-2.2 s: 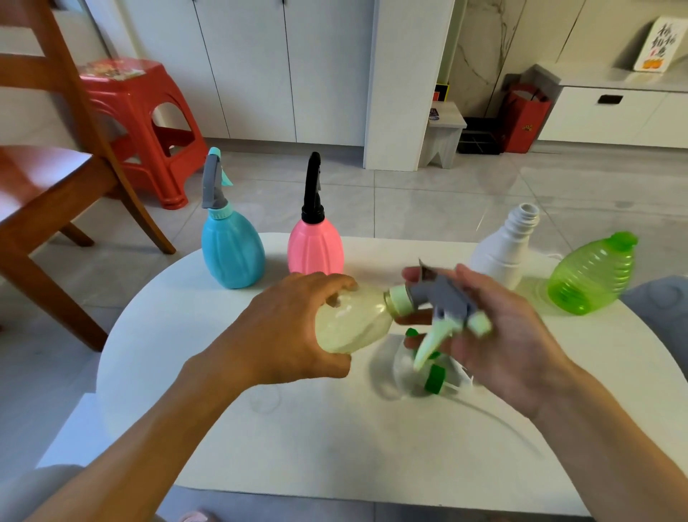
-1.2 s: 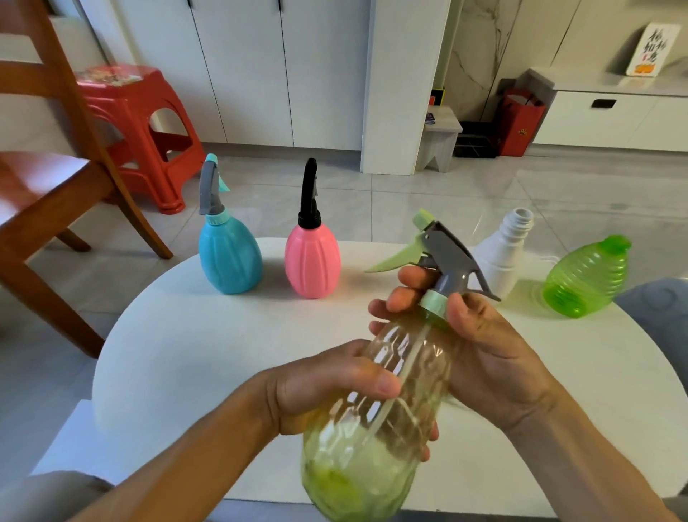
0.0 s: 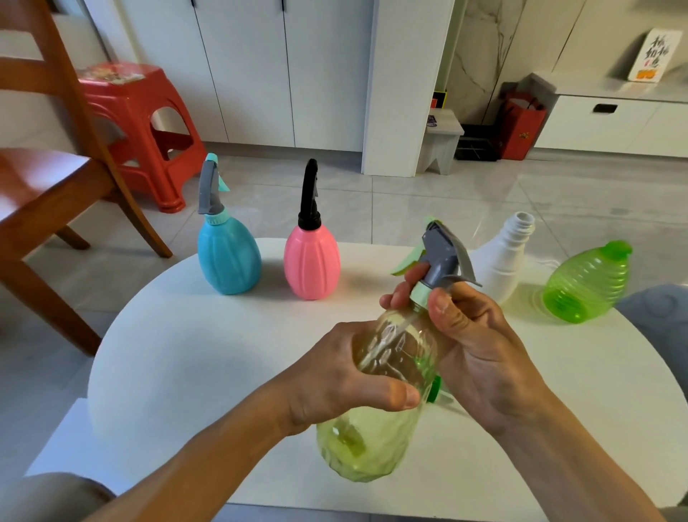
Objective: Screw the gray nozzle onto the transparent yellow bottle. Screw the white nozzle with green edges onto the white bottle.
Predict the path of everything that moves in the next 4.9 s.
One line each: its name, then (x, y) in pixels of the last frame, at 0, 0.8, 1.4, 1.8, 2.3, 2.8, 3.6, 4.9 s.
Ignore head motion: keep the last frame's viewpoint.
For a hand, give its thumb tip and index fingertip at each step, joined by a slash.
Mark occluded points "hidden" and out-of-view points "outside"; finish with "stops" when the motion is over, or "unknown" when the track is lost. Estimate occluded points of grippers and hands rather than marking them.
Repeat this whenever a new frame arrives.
transparent yellow bottle: (378, 393) (420, 288) (394, 266) (396, 266) (398, 260) (398, 260) (401, 258) (408, 256)
gray spray nozzle: (442, 256) (487, 178) (417, 186) (420, 188) (416, 186) (416, 186) (419, 185) (422, 185)
white bottle: (499, 264) (499, 264) (499, 264) (499, 264) (499, 264) (499, 264) (499, 264) (392, 324)
left hand: (413, 399)/(418, 367) (400, 306)/(388, 268) (348, 272)/(358, 261) (356, 279)/(377, 275) (360, 275)/(380, 269) (374, 287)/(386, 277) (368, 282)/(380, 271) (389, 379)/(377, 285)
right hand: (432, 296)/(409, 279) (435, 221)/(446, 199) (399, 221)/(404, 213) (400, 225)/(401, 213) (394, 265)/(428, 232) (433, 269)/(453, 251) (387, 261)/(434, 221) (467, 283)/(455, 292)

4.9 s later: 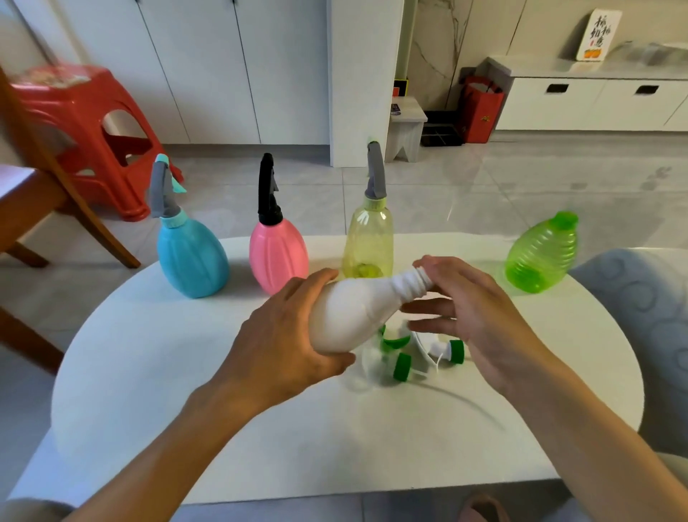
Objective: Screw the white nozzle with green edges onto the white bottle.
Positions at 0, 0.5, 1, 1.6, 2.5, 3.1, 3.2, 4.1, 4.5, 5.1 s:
white bottle: (357, 310) (318, 310) (317, 316) (324, 309) (324, 311) (319, 310) (318, 311) (324, 312) stops
translucent white nozzle with green tip and collar: (386, 356) (379, 351) (563, 207) (481, 240) (442, 263) (430, 270) stops
left hand: (358, 364)/(340, 273) (324, 357)/(299, 280) (319, 362)/(301, 290) (333, 362)/(308, 283) (325, 358)/(307, 276) (315, 360)/(302, 278) (313, 361)/(303, 279) (317, 359)/(304, 280) stops
right hand: (424, 264)/(414, 273) (385, 359)/(400, 358) (537, 212)/(527, 208) (459, 244)/(449, 239) (401, 275)/(400, 263) (401, 301)/(404, 271) (401, 303)/(406, 266) (396, 282)/(420, 239) (395, 288)/(416, 247) (396, 283)/(417, 246)

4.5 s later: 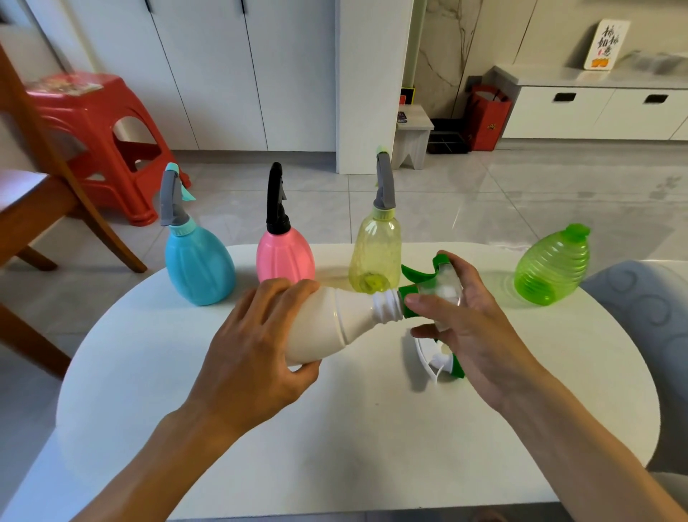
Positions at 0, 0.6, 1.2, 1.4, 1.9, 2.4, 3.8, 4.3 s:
white bottle: (328, 322) (332, 322) (338, 324) (336, 310) (383, 336) (378, 366) (458, 278) (466, 251)
translucent white nozzle with green tip and collar: (439, 285) (441, 287) (447, 288) (436, 261) (464, 229) (446, 235) (530, 165) (488, 178)
left hand: (325, 371)/(313, 291) (326, 372)/(313, 291) (331, 369)/(314, 289) (334, 363)/(310, 282) (397, 411)/(378, 311) (395, 410)/(390, 329) (437, 343)/(393, 280) (417, 351)/(401, 308)
right hand: (405, 300)/(425, 258) (406, 296)/(427, 257) (413, 295)/(436, 249) (405, 294)/(411, 256) (455, 256)/(423, 243) (440, 266)/(410, 260) (474, 216)/(477, 212) (461, 218)/(475, 213)

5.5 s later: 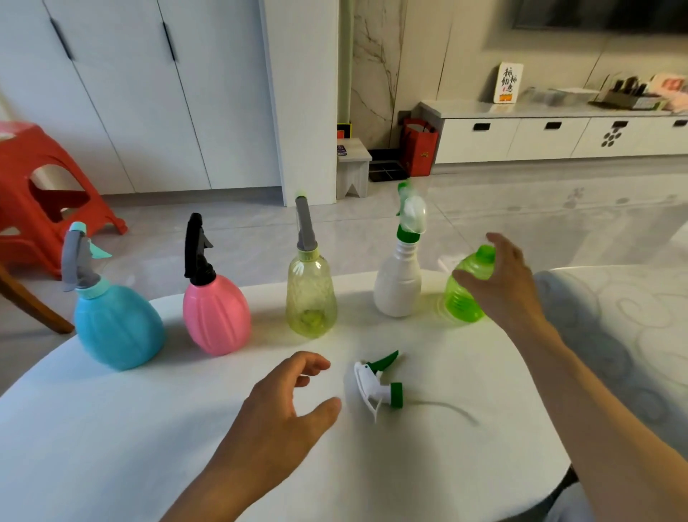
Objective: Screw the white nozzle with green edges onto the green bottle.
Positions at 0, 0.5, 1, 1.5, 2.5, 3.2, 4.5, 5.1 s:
ribbed green bottle: (471, 286) (428, 328) (314, 376) (290, 388) (283, 384) (300, 388) (290, 400) (291, 395)
white nozzle with green trigger and collar: (374, 384) (374, 384) (375, 384) (405, 275) (456, 271) (371, 319) (372, 332) (357, 322)
left hand: (340, 402)/(332, 366) (379, 426)/(336, 333) (350, 425)/(312, 346) (321, 436)/(283, 357) (310, 426)/(270, 346) (309, 439)/(285, 350) (308, 453)/(290, 352) (304, 447)/(287, 351)
right hand: (459, 276)/(485, 240) (420, 314)/(460, 256) (384, 388)/(374, 366) (414, 291)/(432, 265) (440, 287)/(453, 258) (360, 345)/(351, 316) (356, 373)/(349, 333) (337, 354)/(343, 294)

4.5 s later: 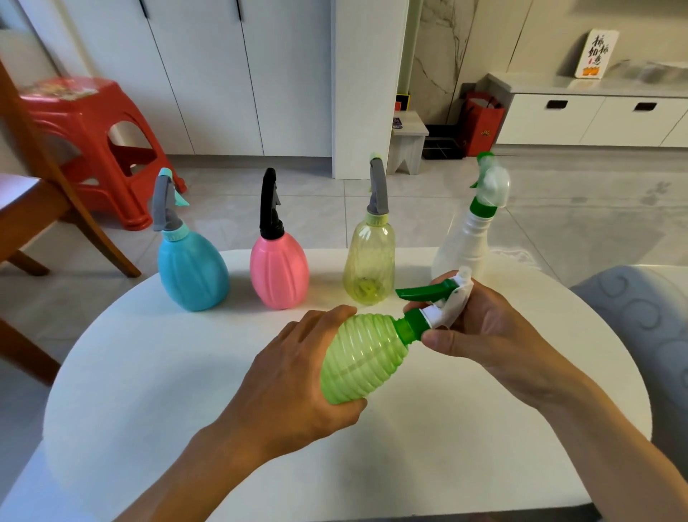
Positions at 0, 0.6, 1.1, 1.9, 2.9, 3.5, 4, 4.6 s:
ribbed green bottle: (362, 355) (361, 352) (350, 347) (323, 312) (326, 321) (338, 325) (346, 329) (337, 320)
white nozzle with green trigger and collar: (447, 301) (433, 289) (435, 293) (432, 325) (437, 337) (445, 370) (457, 378) (458, 332)
left hand: (371, 409)/(358, 312) (366, 403)/(354, 311) (358, 407)/(360, 305) (321, 292)/(318, 280) (324, 305)/(320, 288) (336, 317)/(327, 286) (344, 322)/(334, 287) (331, 297)/(336, 288)
right hand: (424, 340)/(418, 300) (409, 319)/(416, 261) (415, 331)/(413, 280) (394, 337)/(404, 308) (390, 332)/(404, 293) (405, 315)/(401, 314) (410, 317)/(400, 322) (451, 290)/(413, 303)

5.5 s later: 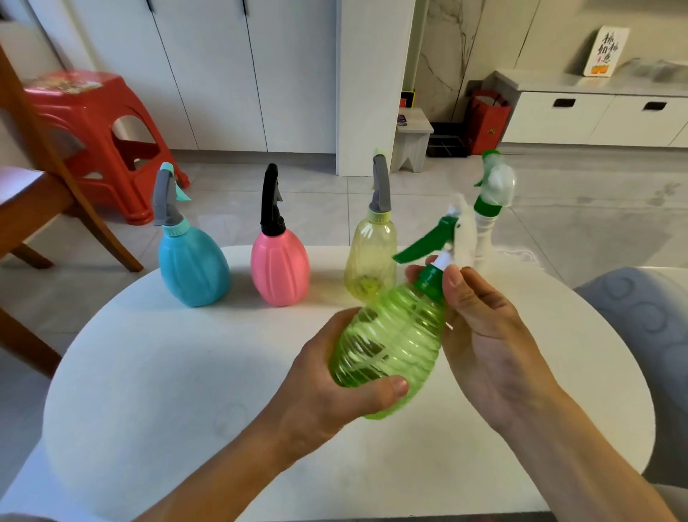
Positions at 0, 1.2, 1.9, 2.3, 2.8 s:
ribbed green bottle: (388, 348) (391, 362) (410, 328) (581, 259) (540, 268)
white nozzle with green trigger and collar: (451, 239) (439, 257) (449, 230) outside (571, 209)
left hand: (401, 387)/(390, 324) (409, 415)/(401, 344) (438, 389)/(405, 300) (436, 341)/(404, 285) (418, 363)/(409, 326)
right hand: (448, 274)/(427, 271) (427, 282)/(403, 280) (387, 337)/(408, 278) (578, 274)/(627, 218) (521, 279)/(555, 243)

